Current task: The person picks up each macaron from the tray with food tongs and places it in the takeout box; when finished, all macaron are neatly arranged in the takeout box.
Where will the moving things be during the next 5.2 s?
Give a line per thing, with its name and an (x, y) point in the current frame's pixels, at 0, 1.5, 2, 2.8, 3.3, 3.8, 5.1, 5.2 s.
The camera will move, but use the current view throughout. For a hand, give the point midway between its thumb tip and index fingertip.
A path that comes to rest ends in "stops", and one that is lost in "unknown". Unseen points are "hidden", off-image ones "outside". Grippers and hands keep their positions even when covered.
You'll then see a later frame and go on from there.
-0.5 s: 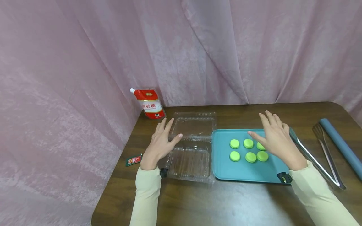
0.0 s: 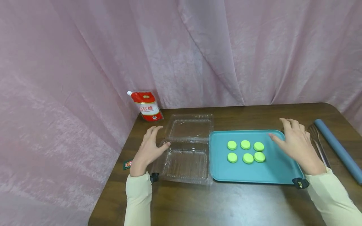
metal food tongs: (318, 154) (315, 153) (318, 148) (301, 149) (295, 151) (292, 151) (265, 138) (261, 137)
green macaron: (259, 146) (259, 146) (259, 146) (259, 146) (259, 146) (259, 146) (234, 134) (231, 134)

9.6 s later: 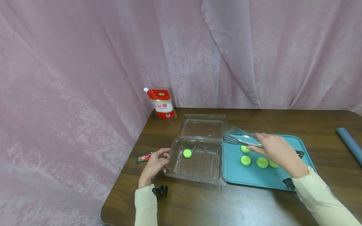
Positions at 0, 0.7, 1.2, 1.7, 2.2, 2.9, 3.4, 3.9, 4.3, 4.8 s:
metal food tongs: (259, 143) (285, 151) (294, 155) (293, 155) (284, 149) (259, 144) (236, 143) (227, 146) (224, 149) (227, 146)
green macaron: (260, 149) (260, 149) (260, 149) (260, 146) (249, 140) (226, 136) (207, 141) (199, 149) (198, 153) (197, 154)
right hand: (250, 144) (273, 150) (283, 156) (282, 155) (273, 152) (249, 146) (228, 146) (218, 150) (217, 154) (218, 151)

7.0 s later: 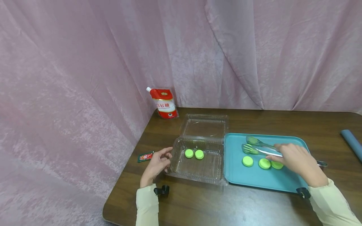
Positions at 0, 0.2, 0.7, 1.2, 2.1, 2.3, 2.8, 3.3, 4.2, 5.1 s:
metal food tongs: (279, 153) (279, 153) (278, 150) (273, 148) (252, 148) (247, 149) (241, 149) (237, 149) (246, 151) (269, 157)
green macaron: (248, 149) (248, 149) (245, 143) (241, 139) (221, 143) (216, 145) (212, 152) (211, 154) stops
right hand: (267, 153) (267, 153) (267, 152) (262, 149) (242, 149) (237, 149) (231, 153) (229, 156) (235, 153) (257, 158)

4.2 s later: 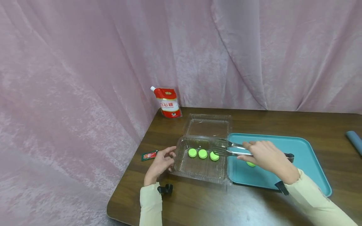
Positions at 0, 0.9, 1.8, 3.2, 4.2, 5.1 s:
metal food tongs: (249, 151) (274, 158) (305, 171) (320, 174) (295, 156) (262, 149)
green macaron: (281, 164) (281, 164) (281, 164) (281, 163) (259, 146) (227, 145)
right hand: (239, 153) (261, 158) (290, 169) (306, 172) (283, 158) (248, 150)

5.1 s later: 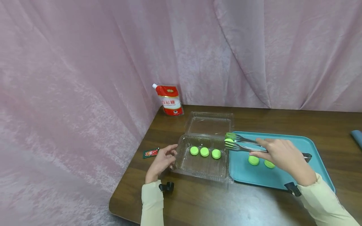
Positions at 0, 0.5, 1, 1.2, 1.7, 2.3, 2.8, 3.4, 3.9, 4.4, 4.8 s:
metal food tongs: (264, 148) (241, 148) (225, 151) (221, 152) (216, 155) (216, 155) (222, 153) (238, 152) (252, 155) (274, 160) (290, 165)
green macaron: (229, 143) (209, 146) (196, 153) (193, 155) (193, 159) stops
right hand: (250, 148) (229, 149) (216, 154) (213, 156) (209, 158) (209, 160) (214, 156) (228, 152) (241, 153) (261, 159) (275, 163)

